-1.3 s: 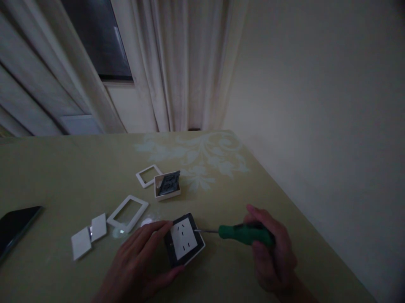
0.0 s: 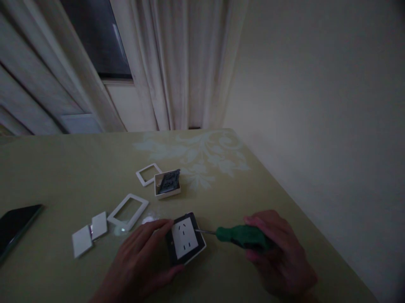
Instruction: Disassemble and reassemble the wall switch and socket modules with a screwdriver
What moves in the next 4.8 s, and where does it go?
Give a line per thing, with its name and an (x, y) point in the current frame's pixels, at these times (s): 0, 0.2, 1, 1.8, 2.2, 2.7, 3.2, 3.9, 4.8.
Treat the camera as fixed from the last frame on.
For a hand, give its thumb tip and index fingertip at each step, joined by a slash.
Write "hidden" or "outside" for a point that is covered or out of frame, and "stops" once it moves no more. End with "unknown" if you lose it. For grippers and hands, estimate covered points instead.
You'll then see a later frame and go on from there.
green-handled screwdriver: (235, 235) (225, 225) (189, 208) (189, 201) (186, 200) (198, 199) (214, 198) (197, 199) (196, 206)
white-faced socket module with dark rim: (185, 238) (181, 233) (181, 233) (180, 233) (180, 233) (181, 232) stops
white plastic mounting box: (197, 252) (192, 250) (183, 261) (188, 257) (185, 261) (183, 267) (170, 292) (179, 269) (180, 270)
left hand: (177, 261)/(173, 224) (174, 253)/(171, 221) stops
right hand: (247, 249)/(251, 220) (241, 234)/(233, 210) (187, 213)/(167, 190) (181, 214)/(171, 179) (182, 211)/(172, 176) (200, 191)/(198, 156) (213, 185)/(218, 159) (191, 200)/(192, 171) (196, 201)/(186, 178)

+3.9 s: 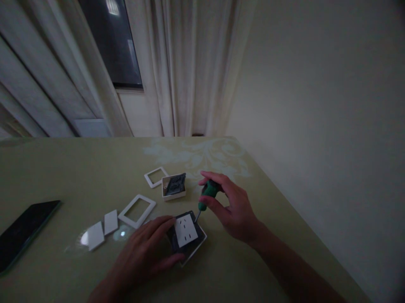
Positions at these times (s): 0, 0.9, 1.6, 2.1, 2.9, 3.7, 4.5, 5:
green-handled screwdriver: (206, 198) (206, 204) (207, 204) (207, 207) (209, 206) (217, 228) (212, 224) (212, 224)
white plastic mounting box: (194, 247) (195, 249) (197, 252) (196, 252) (182, 269) stops
left hand: (180, 252)/(175, 222) (179, 253)/(175, 222) (179, 253)/(176, 223) (179, 253)/(176, 223) (177, 248)/(175, 221) (176, 261)/(172, 224) (170, 232)/(180, 228) (171, 228)/(179, 240)
right hand: (200, 199)/(200, 174) (204, 200)/(196, 179) (206, 201)/(196, 176) (201, 201)/(198, 178) (212, 192)/(216, 171) (211, 202)/(212, 198) (196, 244)/(194, 223) (195, 232)/(197, 223)

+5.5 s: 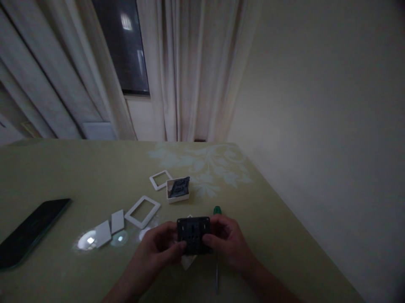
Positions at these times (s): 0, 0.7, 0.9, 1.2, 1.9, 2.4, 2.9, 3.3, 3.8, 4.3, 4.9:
white-faced socket module with dark rim: (194, 235) (191, 244) (193, 259) (197, 273) (201, 271) (202, 268) (199, 272) (194, 283) outside outside (194, 236)
small metal screw: hidden hidden hidden hidden hidden hidden hidden (199, 246) (147, 213) (143, 213) (140, 213)
left hand: (188, 241)/(188, 234) (182, 237)/(184, 231) (183, 250)/(185, 245) (186, 273)/(189, 254) (193, 271)/(195, 252) (192, 264)/(194, 244) (193, 269)/(191, 256) (188, 277)/(188, 266) outside/(186, 286) (169, 283)/(174, 263) (173, 219)/(176, 215)
right hand: (203, 239)/(205, 229) (203, 266)/(205, 247) (203, 268)/(205, 261) (201, 264)/(201, 254) (204, 261)/(202, 266) (200, 249)/(198, 259) (199, 255)/(195, 260) (198, 245)/(198, 250) (151, 212)/(149, 214) (131, 198)/(134, 203) (196, 238)/(199, 223)

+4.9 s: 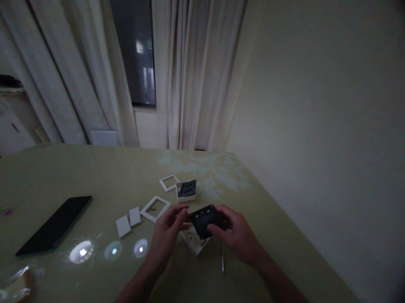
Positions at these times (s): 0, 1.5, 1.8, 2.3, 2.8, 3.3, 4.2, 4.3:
white-faced socket module with dark rim: (206, 221) (180, 220) (168, 214) (160, 204) (154, 205) stops
white plastic mounting box: (194, 239) (184, 217) (171, 211) (163, 202) (156, 210) stops
dark switch module: (187, 189) (187, 189) (187, 189) (187, 189) (187, 189) (188, 188) (206, 226) (206, 227)
white plastic mounting box: (186, 197) (186, 197) (186, 197) (186, 197) (186, 197) (188, 197) (208, 242) (201, 242)
wide white faceplate frame: (156, 209) (156, 209) (149, 202) (140, 196) stops
left hand: (187, 210)/(187, 209) (181, 226)/(180, 211) (169, 218)/(168, 204) (165, 205)/(160, 193) (189, 234)/(186, 245) (180, 199)/(182, 194) (202, 234)/(199, 208) (204, 249)/(201, 215)
right hand: (206, 225)/(207, 215) (205, 228)/(202, 221) (211, 219)/(208, 214) (217, 210)/(215, 204) (218, 208)/(228, 223) (217, 208)/(218, 205) (207, 213)/(212, 210) (202, 230)/(208, 219)

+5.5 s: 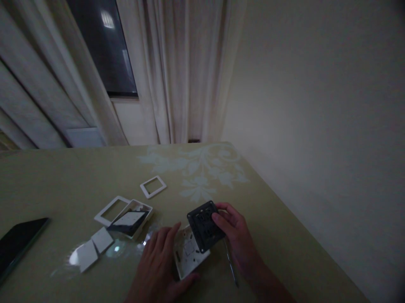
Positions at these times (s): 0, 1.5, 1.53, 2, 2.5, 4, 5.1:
green-handled screwdriver: (227, 251) (227, 251) (227, 251) (227, 251) (227, 251) (227, 251) (221, 223)
dark switch module: (206, 226) (198, 258) (198, 258) (196, 253) stops
white plastic mounting box: (189, 251) (196, 280) (196, 280) (195, 274) stops
left hand: (193, 271)/(181, 225) (192, 282)/(193, 237) (192, 282)/(192, 237) (191, 281)/(188, 234) (175, 196)/(172, 188) (167, 186)/(164, 180) (178, 245)/(183, 247)
right hand: (212, 213)/(212, 210) (201, 280)/(194, 231) (203, 284)/(194, 232) (202, 281)/(192, 231) (199, 236)/(198, 223) (211, 214)/(210, 213) (211, 213)/(211, 207)

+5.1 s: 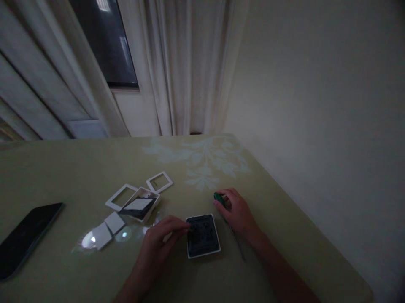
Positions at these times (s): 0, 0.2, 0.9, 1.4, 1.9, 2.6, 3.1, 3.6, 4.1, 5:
green-handled screwdriver: (224, 210) (224, 208) (224, 206) (224, 206) (232, 209) (195, 197) (194, 198) (188, 211) (188, 215) (187, 215)
white plastic mounting box: (204, 252) (204, 252) (204, 252) (204, 252) (205, 253) (208, 244) (208, 244) (202, 247) (204, 246) (204, 245)
left hand: (186, 227)/(191, 229) (186, 229)/(190, 231) (184, 237)/(194, 236) (187, 237)/(192, 236) (194, 257)/(193, 216) (195, 247)/(193, 213) stops
right hand: (216, 201)/(216, 195) (216, 201)/(215, 195) (217, 203)/(215, 194) (217, 203)/(215, 194) (229, 191)/(228, 179) (197, 193)/(192, 166) (195, 194)/(188, 168) (191, 216)/(178, 193) (188, 221)/(173, 199) (192, 220)/(174, 200)

